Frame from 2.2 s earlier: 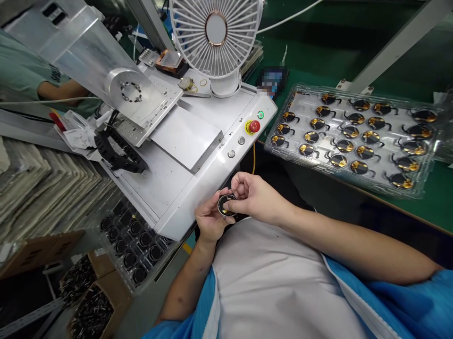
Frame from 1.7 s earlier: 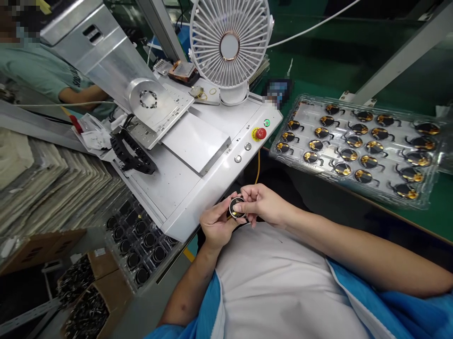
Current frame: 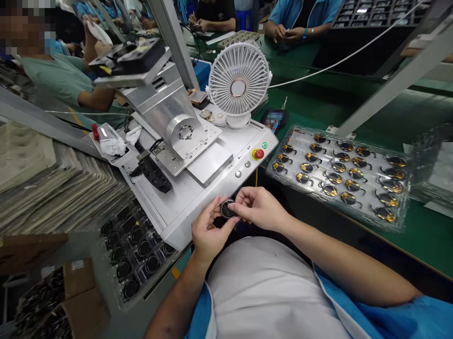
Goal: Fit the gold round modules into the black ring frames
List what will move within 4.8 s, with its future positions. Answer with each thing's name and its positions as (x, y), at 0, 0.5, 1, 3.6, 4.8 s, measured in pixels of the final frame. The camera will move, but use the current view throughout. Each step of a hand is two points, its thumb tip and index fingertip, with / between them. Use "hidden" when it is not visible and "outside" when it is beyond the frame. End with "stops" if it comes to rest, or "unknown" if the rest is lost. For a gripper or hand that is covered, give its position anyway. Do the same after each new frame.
black ring frame: (130, 53) (130, 53) (130, 53) (139, 66) hidden
black ring frame: hidden hidden hidden (113, 191) (159, 69)
left hand: (237, 217)/(219, 195) (237, 216)/(220, 195) (238, 217)/(221, 196) (96, 213)/(100, 211) (163, 123)/(134, 79)
right hand: (227, 209)/(239, 210) (225, 210)/(240, 211) (225, 209)/(238, 207) (134, 67)/(142, 54) unknown

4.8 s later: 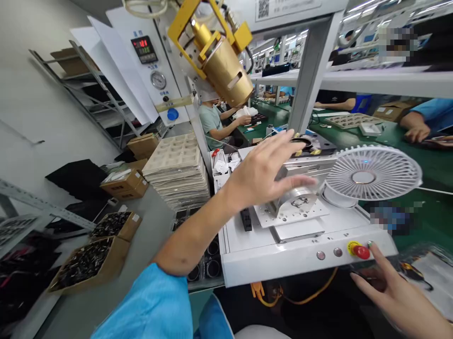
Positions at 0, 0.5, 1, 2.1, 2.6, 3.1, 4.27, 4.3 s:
black ring frame: hidden (368, 276) (310, 305) (298, 305) (329, 326) (315, 327) stops
gold round module: (410, 269) (410, 269) (410, 269) (412, 266) (355, 295) (338, 298) (324, 280) (323, 280)
left hand: (311, 190)/(304, 157) outside/(306, 304) (317, 337)/(311, 290) (302, 318)/(298, 291) outside/(331, 294) outside/(319, 290) outside/(314, 287) outside/(315, 289)

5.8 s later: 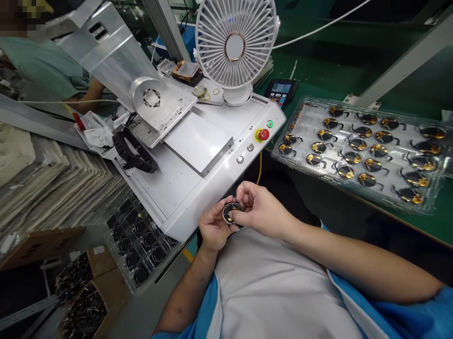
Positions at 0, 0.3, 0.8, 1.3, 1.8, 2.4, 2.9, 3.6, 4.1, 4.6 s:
black ring frame: (232, 213) (232, 213) (232, 212) (225, 208) (222, 208) (224, 205) (267, 187) outside outside hidden
gold round module: (232, 212) (232, 212) (232, 211) (225, 207) (222, 208) (224, 205) (267, 187) outside outside hidden
left hand: (238, 227)/(222, 203) (239, 228)/(222, 204) (238, 227)/(221, 205) (230, 216)/(216, 198) (236, 214)/(205, 188) (236, 211)/(209, 187) (248, 214)/(235, 192) (254, 210)/(257, 203) unknown
right hand: (231, 216)/(238, 202) (230, 215)/(237, 201) (221, 219)/(238, 210) (217, 207)/(232, 196) (219, 158)/(237, 161) (225, 205)/(237, 206) (267, 189)/(277, 189) outside/(443, 192) unknown

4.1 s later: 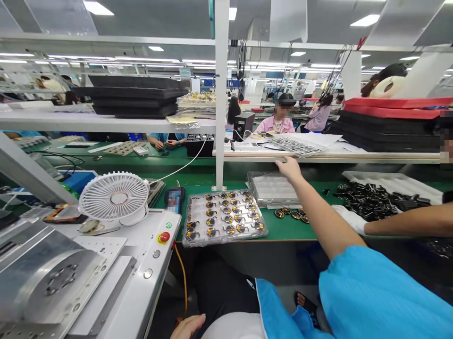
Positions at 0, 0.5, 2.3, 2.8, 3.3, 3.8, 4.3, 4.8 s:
black ring frame: outside outside outside outside (175, 234) (185, 245) (185, 246) (174, 322)
right hand: (269, 163)/(271, 163) (203, 335)/(207, 337) outside outside (168, 242)/(170, 227) (179, 254)/(170, 232) (180, 262)/(171, 242) (180, 312)/(170, 285)

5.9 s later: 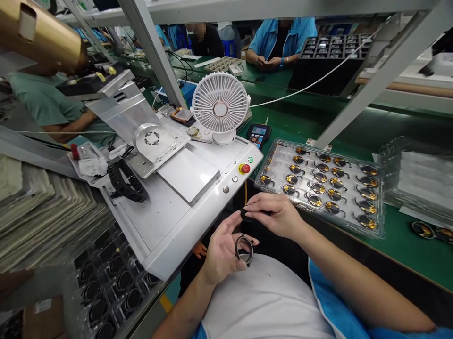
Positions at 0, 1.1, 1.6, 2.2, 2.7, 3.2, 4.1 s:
black ring frame: (244, 249) (241, 249) (240, 248) (225, 239) (224, 240) (225, 241) (219, 233)
gold round module: (246, 214) (224, 207) (234, 215) (223, 239) (225, 239) (229, 239) (218, 234)
left hand: (245, 267)/(239, 213) (249, 260)/(232, 219) (245, 259)/(241, 227) (229, 253)/(217, 226) (228, 255)/(213, 230) (229, 256)/(214, 230) (226, 243)/(212, 226)
right hand: (247, 212)/(243, 213) (224, 215)/(222, 207) (230, 224)/(234, 217) (222, 243)/(236, 233) (224, 244)/(231, 231) (225, 245)/(232, 231) (210, 238)/(226, 232)

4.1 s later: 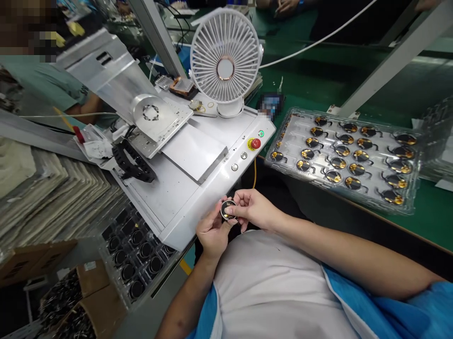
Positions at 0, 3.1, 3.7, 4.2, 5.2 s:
black ring frame: (46, 22) (46, 22) (67, 20) (90, 24) (271, 158)
black ring frame: hidden (92, 250) outside outside (51, 8)
left hand: (235, 219)/(221, 203) (109, 231)/(111, 227) (17, 56)/(34, 68) outside/(5, 47) (122, 102)/(89, 47)
right hand: (219, 214)/(236, 209) (174, 94)/(176, 91) (79, 43)/(55, 11) (98, 63)/(75, 29) (263, 165)/(258, 139)

